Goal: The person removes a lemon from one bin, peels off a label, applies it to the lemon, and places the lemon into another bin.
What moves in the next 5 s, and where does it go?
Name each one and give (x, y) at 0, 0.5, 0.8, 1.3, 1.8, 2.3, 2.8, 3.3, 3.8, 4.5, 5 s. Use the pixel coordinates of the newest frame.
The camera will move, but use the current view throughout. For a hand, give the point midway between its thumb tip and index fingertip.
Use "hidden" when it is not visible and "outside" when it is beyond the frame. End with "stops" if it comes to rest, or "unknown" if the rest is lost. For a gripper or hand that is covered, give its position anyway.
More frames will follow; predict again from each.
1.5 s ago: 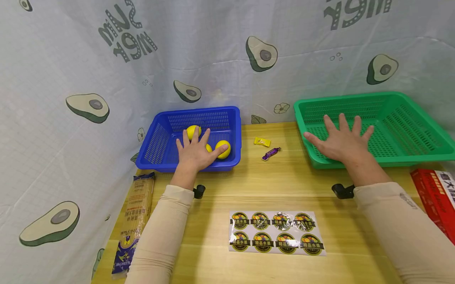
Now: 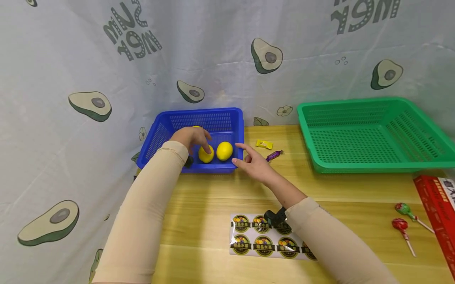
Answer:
yellow lemon: (205, 154) (206, 154) (207, 154) (204, 135) (207, 187) (261, 196) (270, 190) (275, 190) stops
round black and gold sticker: (305, 226) (305, 226) (305, 226) (305, 226) (305, 226) (305, 226) (305, 226) (288, 221) stops
white sticker sheet: (275, 237) (275, 237) (275, 237) (275, 237) (275, 237) (275, 237) (276, 236) (259, 230) stops
left hand: (219, 146) (221, 150) (220, 150) (219, 134) (224, 184) (274, 195) (279, 189) (283, 222) (287, 231) stops
right hand: (243, 152) (242, 153) (242, 153) (242, 154) (243, 153) (282, 161) (310, 228) (295, 226) (297, 224) (297, 223) (299, 219)

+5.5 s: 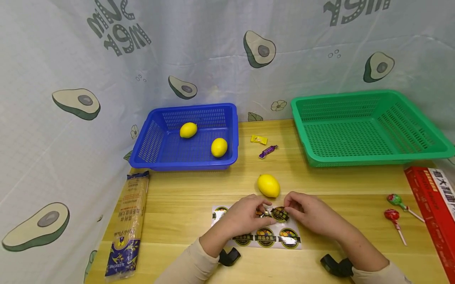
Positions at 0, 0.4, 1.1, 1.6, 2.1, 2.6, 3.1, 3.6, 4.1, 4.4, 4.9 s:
round black and gold sticker: (279, 214) (275, 203) (270, 182) (268, 181) (267, 181) (267, 181) (268, 182) (265, 175) (268, 184) stops
left hand: (283, 217) (277, 207) (275, 191) (272, 189) (272, 191) (272, 191) (271, 191) (270, 176) (271, 182) stops
right hand: (294, 211) (291, 208) (286, 179) (282, 177) (282, 178) (282, 178) (281, 179) (279, 168) (268, 178) (269, 176) (272, 169)

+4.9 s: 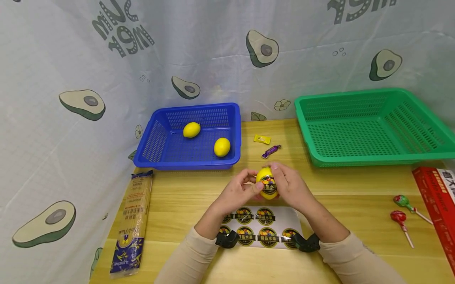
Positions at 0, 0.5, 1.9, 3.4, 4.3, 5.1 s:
yellow lemon: (267, 182) (259, 189) (264, 178) (262, 182) (264, 182) (338, 136)
round black and gold sticker: (269, 185) (265, 198) (265, 180) (261, 182) (265, 182) (342, 137)
left hand: (274, 182) (275, 187) (269, 178) (274, 182) (276, 179) (345, 134)
right hand: (275, 168) (268, 170) (275, 169) (351, 169) (386, 153) (385, 152)

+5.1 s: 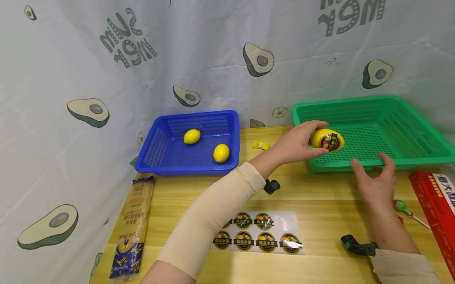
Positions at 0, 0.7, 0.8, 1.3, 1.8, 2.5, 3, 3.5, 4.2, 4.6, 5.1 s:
yellow lemon: (327, 140) (343, 146) (344, 146) (341, 153) stops
yellow lemon: (221, 153) (221, 153) (221, 153) (221, 153) (221, 153) (221, 153) (222, 153) (222, 152) (215, 133) (200, 167) (256, 198)
round black and gold sticker: (330, 142) (347, 147) (348, 147) (345, 148) (339, 150) stops
left hand: (339, 140) (354, 146) (355, 146) (336, 149) (260, 148) (231, 148) (234, 155) (233, 155) (228, 135) (213, 167) (268, 199)
right hand: (379, 157) (381, 157) (381, 157) (381, 157) (342, 160) (244, 159) (238, 160) (238, 160) (238, 160) (239, 158) (282, 176)

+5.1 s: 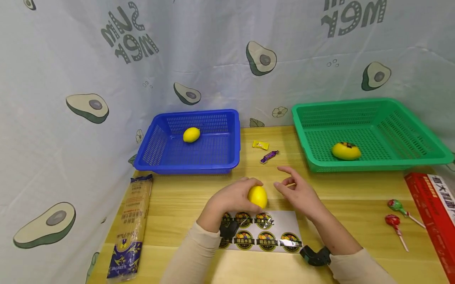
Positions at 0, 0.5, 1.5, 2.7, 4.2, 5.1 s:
yellow lemon: (257, 197) (266, 187) stops
round black and gold sticker: (264, 221) (264, 221) (263, 220) (266, 217) (269, 177) (269, 181)
left hand: (270, 198) (275, 187) (272, 224) (269, 219) (271, 183) (271, 187)
right hand: (284, 175) (286, 210) (274, 219) (280, 216) (283, 176) (283, 180)

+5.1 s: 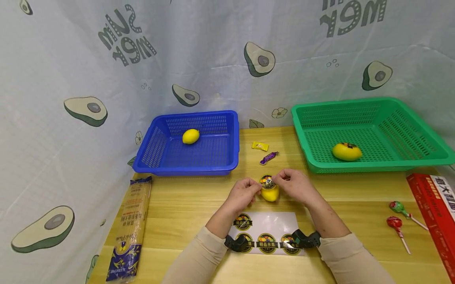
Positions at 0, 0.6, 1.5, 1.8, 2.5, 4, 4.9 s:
yellow lemon: (269, 190) (269, 190) (268, 179) (272, 181) (264, 184) (268, 176) (260, 185)
left hand: (270, 188) (270, 190) (273, 179) (275, 180) (275, 179) (272, 177) (275, 185)
right hand: (283, 181) (282, 182) (279, 171) (273, 173) (276, 168) (272, 170) (278, 174)

